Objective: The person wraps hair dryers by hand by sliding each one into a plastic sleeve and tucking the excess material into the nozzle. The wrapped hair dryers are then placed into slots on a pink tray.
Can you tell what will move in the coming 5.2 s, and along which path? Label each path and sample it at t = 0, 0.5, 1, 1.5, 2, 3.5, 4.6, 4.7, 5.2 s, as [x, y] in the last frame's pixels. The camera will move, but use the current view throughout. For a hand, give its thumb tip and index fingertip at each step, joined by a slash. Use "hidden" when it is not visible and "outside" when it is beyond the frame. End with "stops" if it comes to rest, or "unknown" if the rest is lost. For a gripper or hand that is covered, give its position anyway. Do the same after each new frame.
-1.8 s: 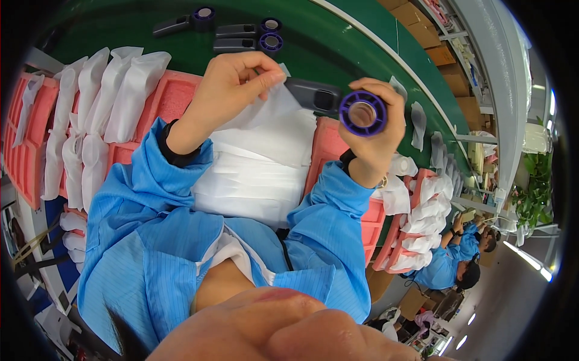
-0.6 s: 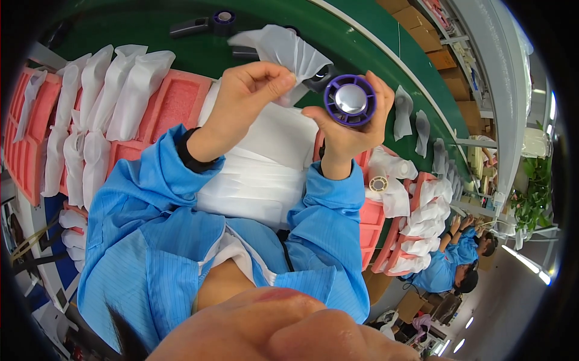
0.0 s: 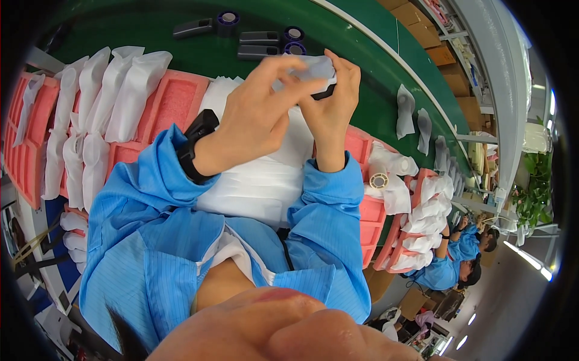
gray and purple hair dryer: [312, 79] [274, 74] [302, 56] [361, 56] [387, 92] stops
gray and purple hair dryer: [270, 52] [270, 52] [270, 52] [270, 52] [293, 64] [311, 88] [301, 67] [299, 69] [378, 82]
translucent white plastic sleeve: [309, 70] [287, 58] [309, 56] [361, 56] [387, 92] stops
translucent white plastic sleeve: hidden hidden hidden [278, 132] [278, 132] [310, 78] [299, 67] [296, 69] [377, 80]
left hand: [295, 106]/[315, 87] [286, 99]/[294, 49] [282, 74]/[272, 58] [300, 109]/[294, 98] [298, 137]/[295, 127] [297, 112]/[313, 93] [281, 76]/[266, 68] [278, 68]/[264, 60] [300, 130]/[293, 120]
right hand: [295, 82]/[324, 51] [275, 106]/[287, 72] [293, 85]/[308, 71] [346, 67]/[352, 64] [304, 72]/[317, 57] [298, 90]/[330, 58] [290, 94]/[300, 77] [289, 100]/[295, 81] [360, 83]/[369, 82]

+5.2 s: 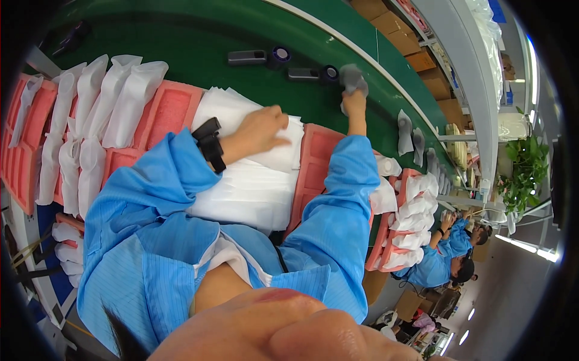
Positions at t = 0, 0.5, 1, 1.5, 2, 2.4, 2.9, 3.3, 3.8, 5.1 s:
gray and purple hair dryer: [313, 74] [312, 75] [352, 72] [338, 116] [279, 98] [285, 88] [299, 84] [282, 84] [297, 71] [285, 80]
translucent white plastic sleeve: hidden [240, 120] [254, 141] [250, 119] [267, 74] [272, 64] [288, 73] [276, 75] [309, 69] [285, 80]
left hand: [285, 136]/[278, 127] [284, 150]/[283, 140] [283, 138]/[282, 133] [277, 97]/[276, 97] [254, 63]/[260, 63] [259, 66]/[269, 58] [283, 112]/[292, 103] [274, 101]/[287, 71] [270, 86]/[267, 57] [268, 82]/[257, 77]
right hand: [338, 90]/[348, 88] [320, 78]/[326, 60] [349, 81]/[367, 63] [345, 132]/[369, 92] [278, 118]/[279, 79] [282, 104]/[301, 65] [285, 92]/[306, 59] [267, 97]/[301, 71] [274, 99]/[283, 77] [268, 107]/[274, 89]

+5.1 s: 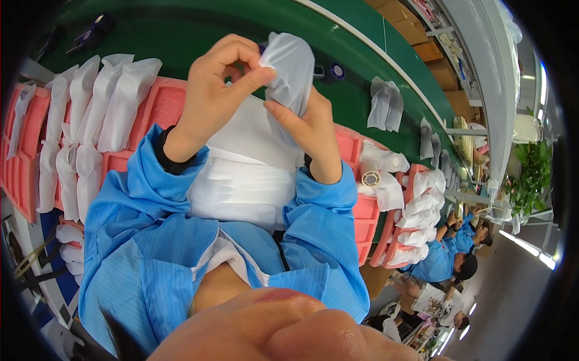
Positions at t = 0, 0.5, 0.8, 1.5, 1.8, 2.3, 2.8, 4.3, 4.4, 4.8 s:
gray and purple hair dryer: [289, 77] [296, 79] [365, 79] [378, 94] [389, 108] stops
gray and purple hair dryer: [324, 71] [324, 71] [324, 71] [330, 74] [360, 97] [353, 104] [319, 100] [271, 93] [273, 93] [283, 88]
translucent white plastic sleeve: [289, 77] [297, 80] [365, 79] [378, 94] [389, 108] stops
translucent white plastic sleeve: hidden hidden hidden [271, 140] [263, 124] [265, 107] [263, 90] [246, 25] [257, 25] [269, 66]
left hand: [271, 79]/[258, 73] [260, 60]/[252, 54] [291, 138]/[291, 125] [292, 131]/[287, 128] [287, 108]/[282, 105] [277, 88]/[272, 88] [269, 73]/[267, 77] [255, 59]/[256, 52] [257, 64]/[258, 55] [273, 95]/[282, 84]
right hand: [272, 104]/[279, 84] [312, 103]/[314, 85] [360, 85]/[369, 85] [336, 76]/[349, 55] [371, 101]/[397, 77] [364, 116]/[397, 94] [323, 109]/[349, 77] [267, 102]/[292, 71] [266, 100]/[288, 70] [269, 93]/[282, 57]

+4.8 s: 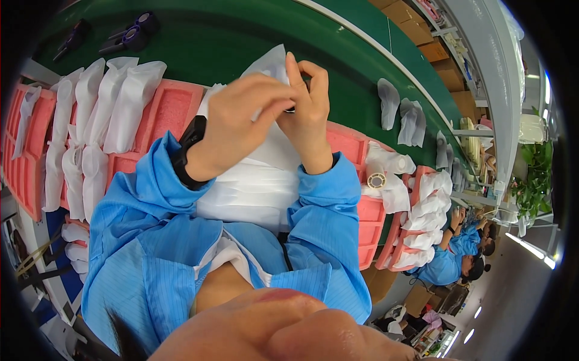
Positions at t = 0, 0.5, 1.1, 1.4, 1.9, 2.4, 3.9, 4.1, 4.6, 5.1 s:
gray and purple hair dryer: [285, 90] [274, 86] [270, 65] [268, 64] [319, 56] [357, 80] stops
gray and purple hair dryer: [126, 42] [126, 42] [126, 42] [126, 42] [126, 42] [120, 48] [301, 104] [267, 81] [265, 75] [283, 64]
translucent white plastic sleeve: [271, 69] [273, 76] [274, 61] [267, 64] [319, 56] [357, 80] stops
translucent white plastic sleeve: hidden hidden hidden hidden hidden hidden [258, 88] [227, 54] [247, 53] [278, 56]
left hand: [277, 97]/[286, 86] [281, 92]/[291, 60] [278, 82]/[267, 58] [244, 51]/[230, 42] [293, 145]/[291, 131] [302, 144]/[300, 132] [274, 77]/[273, 78] [256, 52]/[259, 53] [276, 101]/[294, 88] [275, 101]/[295, 72]
right hand: [274, 95]/[286, 59] [267, 112]/[302, 65] [280, 89]/[296, 70] [280, 102]/[285, 86] [315, 74]/[328, 64] [165, 46]/[176, 27] [313, 127]/[317, 85] [285, 111]/[287, 65] [275, 94]/[288, 49] [281, 77]/[314, 49]

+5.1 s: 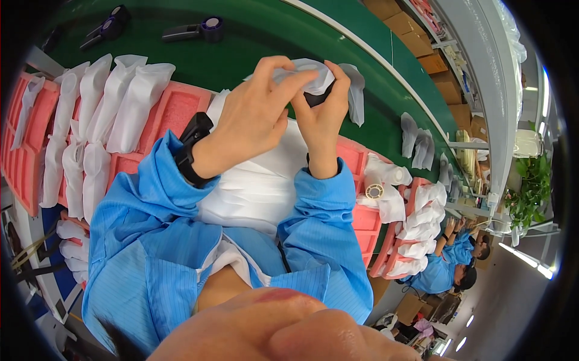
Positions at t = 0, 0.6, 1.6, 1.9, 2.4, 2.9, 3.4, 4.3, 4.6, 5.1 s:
gray and purple hair dryer: [312, 86] [290, 64] [321, 68] [328, 73] stops
gray and purple hair dryer: [195, 31] [195, 31] [195, 31] [195, 31] [229, 37] [375, 130] [342, 131] [297, 104] [316, 104] [300, 99]
translucent white plastic sleeve: [306, 76] [300, 61] [321, 68] [328, 73] stops
translucent white plastic sleeve: hidden hidden hidden [246, 122] [248, 127] [281, 129] [289, 115] [244, 53] [272, 64] [276, 76]
left hand: [284, 112]/[306, 86] [284, 81]/[273, 41] [302, 139]/[299, 127] [293, 153]/[293, 142] [295, 149]/[292, 146] [299, 113]/[293, 111] [291, 97]/[283, 101] [278, 79]/[280, 77] [282, 83]/[285, 82] [294, 125]/[301, 116]
right hand: [290, 88]/[325, 63] [279, 97]/[297, 77] [318, 94]/[328, 81] [274, 71]/[286, 46] [242, 47]/[263, 26] [393, 154]/[418, 115] [346, 143]/[366, 110] [284, 123]/[299, 84] [297, 113]/[338, 84] [283, 104]/[310, 65]

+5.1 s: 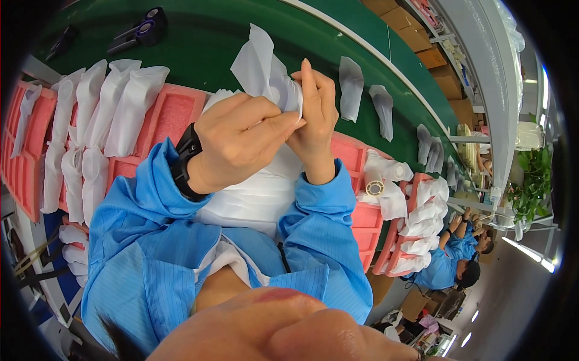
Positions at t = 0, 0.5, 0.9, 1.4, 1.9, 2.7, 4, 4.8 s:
gray and purple hair dryer: [288, 95] [310, 89] [274, 88] [301, 68] [313, 60] [340, 83] stops
gray and purple hair dryer: [138, 35] [138, 35] [138, 35] [138, 35] [138, 35] [138, 35] [388, 148] [302, 115]
translucent white plastic sleeve: [267, 74] [303, 80] [284, 80] [301, 68] [313, 60] [340, 83] stops
translucent white plastic sleeve: hidden hidden hidden hidden hidden [249, 120] [268, 132] [275, 84]
left hand: [288, 122]/[294, 113] [286, 112]/[303, 83] [278, 110]/[285, 68] [276, 89]/[267, 75] [285, 110]/[283, 97] [297, 143]/[297, 132] [286, 120]/[281, 117] [272, 86]/[281, 81]
right hand: [277, 101]/[301, 61] [280, 99]/[321, 68] [262, 113]/[274, 79] [283, 93]/[297, 73] [305, 90]/[317, 72] [205, 55]/[210, 31] [382, 152]/[407, 125] [273, 115]/[287, 75]

